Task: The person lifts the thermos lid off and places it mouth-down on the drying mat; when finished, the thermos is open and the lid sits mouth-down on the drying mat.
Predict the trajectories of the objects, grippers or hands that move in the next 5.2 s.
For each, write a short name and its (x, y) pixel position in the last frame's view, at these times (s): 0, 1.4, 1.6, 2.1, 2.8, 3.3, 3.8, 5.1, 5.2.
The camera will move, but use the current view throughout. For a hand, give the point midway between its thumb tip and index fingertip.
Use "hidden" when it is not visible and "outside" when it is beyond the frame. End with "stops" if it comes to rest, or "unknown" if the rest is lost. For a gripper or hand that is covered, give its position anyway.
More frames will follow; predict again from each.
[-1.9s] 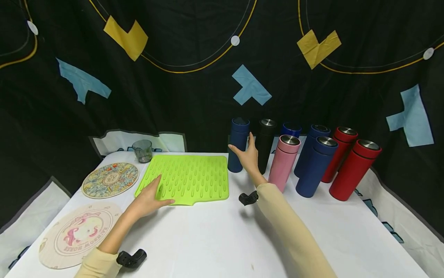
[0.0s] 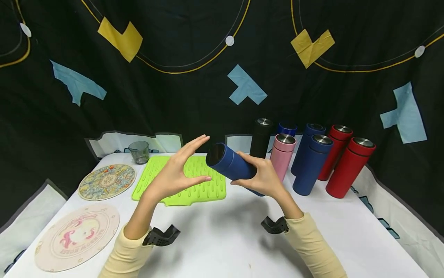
navy blue thermos lid: (219, 157) (207, 165) stops
left hand: (204, 159) (205, 164) (206, 168) (205, 166) (206, 168) (205, 163) (207, 168) (205, 164) (205, 164)

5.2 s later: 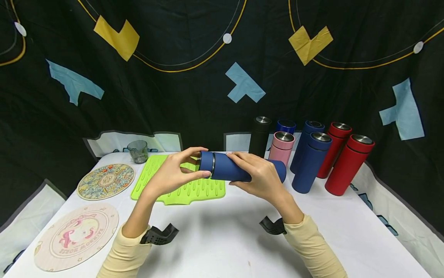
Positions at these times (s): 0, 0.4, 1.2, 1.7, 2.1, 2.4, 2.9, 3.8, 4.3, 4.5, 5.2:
navy blue thermos body: (249, 168) (248, 171) (246, 168) (247, 171) (247, 170) (248, 168) (242, 163) (235, 156) (231, 148) (231, 145) (232, 143)
navy blue thermos lid: (206, 164) (207, 166) (205, 162) (207, 164) (206, 164) (202, 161) (183, 153) (158, 154) (156, 159) stops
left hand: (203, 163) (204, 167) (200, 161) (205, 166) (204, 165) (199, 159) (181, 153) (155, 153) (153, 157) (152, 158) (156, 157)
right hand: (224, 170) (224, 171) (223, 168) (224, 171) (223, 170) (224, 167) (230, 162) (228, 150) (227, 140) (227, 137) (227, 135)

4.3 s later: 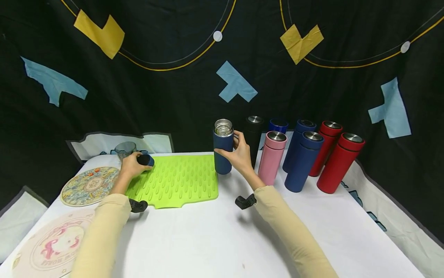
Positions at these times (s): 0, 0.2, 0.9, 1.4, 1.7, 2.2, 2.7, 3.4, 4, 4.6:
pink thermos lid with steel top: (276, 139) (276, 139) (276, 139) (276, 139) (276, 139) (276, 139) (276, 139) (276, 139) (276, 140) (266, 133)
left hand: (142, 159) (142, 160) (146, 159) (158, 186) (159, 194) stops
right hand: (219, 141) (219, 138) (219, 135) (221, 133) (221, 135) (224, 145) (249, 149) (273, 143) (266, 153) (261, 147)

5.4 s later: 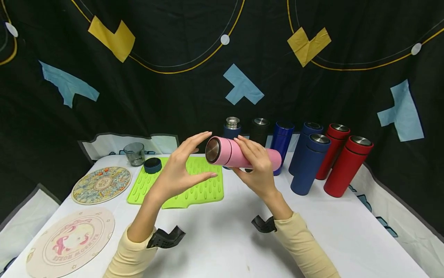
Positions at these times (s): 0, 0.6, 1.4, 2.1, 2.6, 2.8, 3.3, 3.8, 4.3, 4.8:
pink thermos body: (253, 157) (249, 164) (240, 176) (236, 180) (240, 175) (243, 172) (245, 172) (243, 175) (247, 169) (250, 167)
pink thermos lid with steel top: (218, 151) (209, 165) (203, 173) (200, 175) (198, 170) (198, 167) (202, 167) (202, 171) (201, 167) (204, 164)
left hand: (208, 156) (208, 168) (203, 176) (201, 177) (198, 169) (198, 165) (202, 166) (203, 175) (201, 167) (204, 163)
right hand: (227, 154) (220, 164) (226, 177) (222, 180) (221, 177) (221, 175) (224, 175) (226, 177) (225, 173) (227, 171)

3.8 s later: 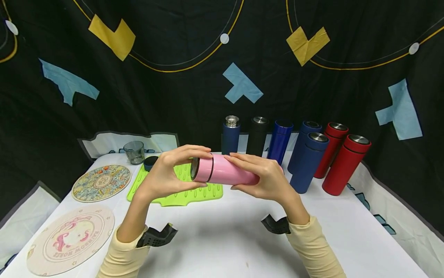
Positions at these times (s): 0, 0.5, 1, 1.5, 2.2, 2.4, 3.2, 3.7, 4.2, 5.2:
pink thermos body: (241, 171) (245, 166) (248, 164) (244, 171) (248, 166) stops
pink thermos lid with steel top: (201, 168) (201, 164) (203, 161) (206, 168) (203, 162) (207, 163) stops
left hand: (202, 172) (200, 164) (203, 161) (204, 171) (201, 161) (205, 164) (204, 161) (207, 162) stops
right hand: (225, 174) (224, 170) (226, 168) (229, 174) (226, 170) (229, 171) stops

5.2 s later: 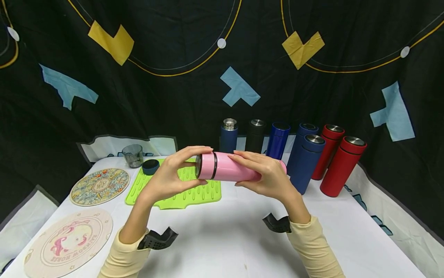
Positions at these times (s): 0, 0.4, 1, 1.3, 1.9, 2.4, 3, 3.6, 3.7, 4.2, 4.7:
pink thermos body: (248, 168) (250, 167) (249, 168) (249, 167) (242, 158) (240, 162) (233, 161) (230, 156) stops
pink thermos lid with steel top: (205, 166) (205, 163) (205, 165) (204, 163) (190, 152) (178, 151) (172, 157) (171, 161) (171, 162) (174, 163) (174, 164)
left hand: (203, 167) (202, 163) (201, 166) (201, 163) (186, 150) (174, 150) (171, 155) (168, 159) (168, 159) (172, 160) (172, 161)
right hand: (229, 171) (229, 170) (229, 172) (230, 168) (233, 160) (230, 157) (226, 155) (224, 152) (225, 152) stops

